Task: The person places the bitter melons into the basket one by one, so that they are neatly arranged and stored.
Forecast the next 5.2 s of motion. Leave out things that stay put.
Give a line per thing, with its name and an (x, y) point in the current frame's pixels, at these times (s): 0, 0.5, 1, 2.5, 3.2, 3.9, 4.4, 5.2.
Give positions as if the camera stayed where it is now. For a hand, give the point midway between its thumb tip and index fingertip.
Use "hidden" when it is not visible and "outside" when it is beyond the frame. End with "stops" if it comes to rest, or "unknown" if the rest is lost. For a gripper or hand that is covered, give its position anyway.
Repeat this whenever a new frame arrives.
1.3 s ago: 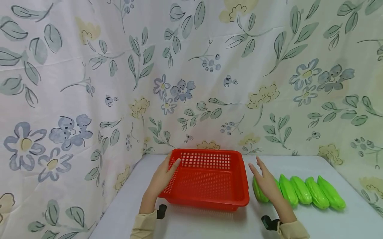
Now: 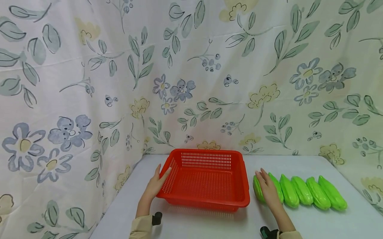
green bitter melon: (259, 190) (259, 190) (259, 190) (255, 188) (255, 187) (257, 177) (257, 169) (251, 158)
right hand: (261, 171) (260, 172) (258, 173) (255, 181) (255, 180) (257, 171) (259, 162) (252, 150)

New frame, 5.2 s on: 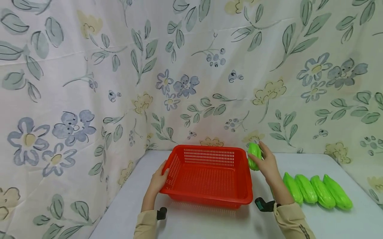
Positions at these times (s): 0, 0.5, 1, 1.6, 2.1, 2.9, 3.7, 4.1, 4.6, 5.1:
green bitter melon: (255, 156) (246, 151) (235, 150) (219, 151) (210, 152) (194, 155) (181, 157) (178, 159) (177, 164) (178, 168)
right hand: (256, 148) (247, 143) (235, 142) (219, 143) (209, 145) (191, 147) (179, 149) (175, 151) (174, 157) (174, 161)

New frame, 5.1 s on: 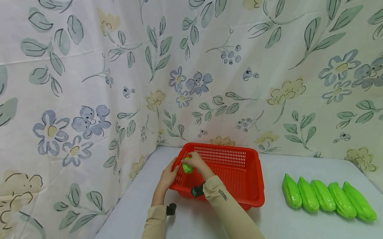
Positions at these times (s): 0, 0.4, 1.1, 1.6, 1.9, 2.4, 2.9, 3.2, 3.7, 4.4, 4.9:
green bitter melon: (188, 165) (189, 168) (188, 172) (187, 179) stops
right hand: (184, 158) (185, 163) (182, 168) (182, 167) (182, 168) (183, 166) (184, 160) (185, 155) (187, 152) (197, 148) (208, 148)

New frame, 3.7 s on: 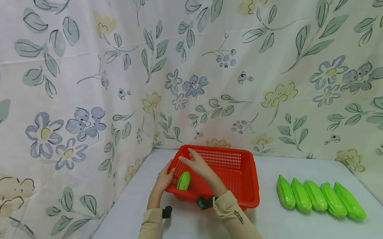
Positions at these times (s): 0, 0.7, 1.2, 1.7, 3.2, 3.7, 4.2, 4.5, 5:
right hand: (183, 154) (193, 150) (204, 150) (217, 150) (269, 161) (281, 167) unknown

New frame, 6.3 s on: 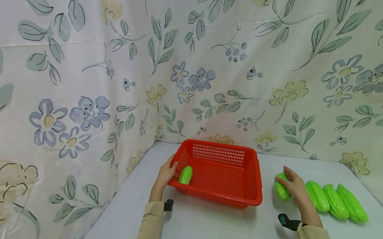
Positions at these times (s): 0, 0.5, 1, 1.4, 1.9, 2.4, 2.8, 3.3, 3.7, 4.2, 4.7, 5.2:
green bitter melon: (281, 184) (280, 178) (277, 171) (272, 165) (264, 157) (254, 154) (247, 152) (237, 150) (229, 150) (218, 150) (209, 153) (205, 155)

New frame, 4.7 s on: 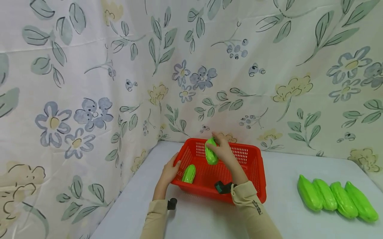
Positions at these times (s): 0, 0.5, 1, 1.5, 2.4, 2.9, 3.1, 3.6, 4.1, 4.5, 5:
green bitter melon: (211, 151) (207, 153) (202, 155) (201, 159) (199, 167) (199, 169) (199, 169) (199, 171) (201, 175) stops
right hand: (210, 138) (205, 141) (200, 144) (198, 147) (194, 159) (193, 165) (194, 166) (194, 166) (195, 161) (195, 160) (194, 155)

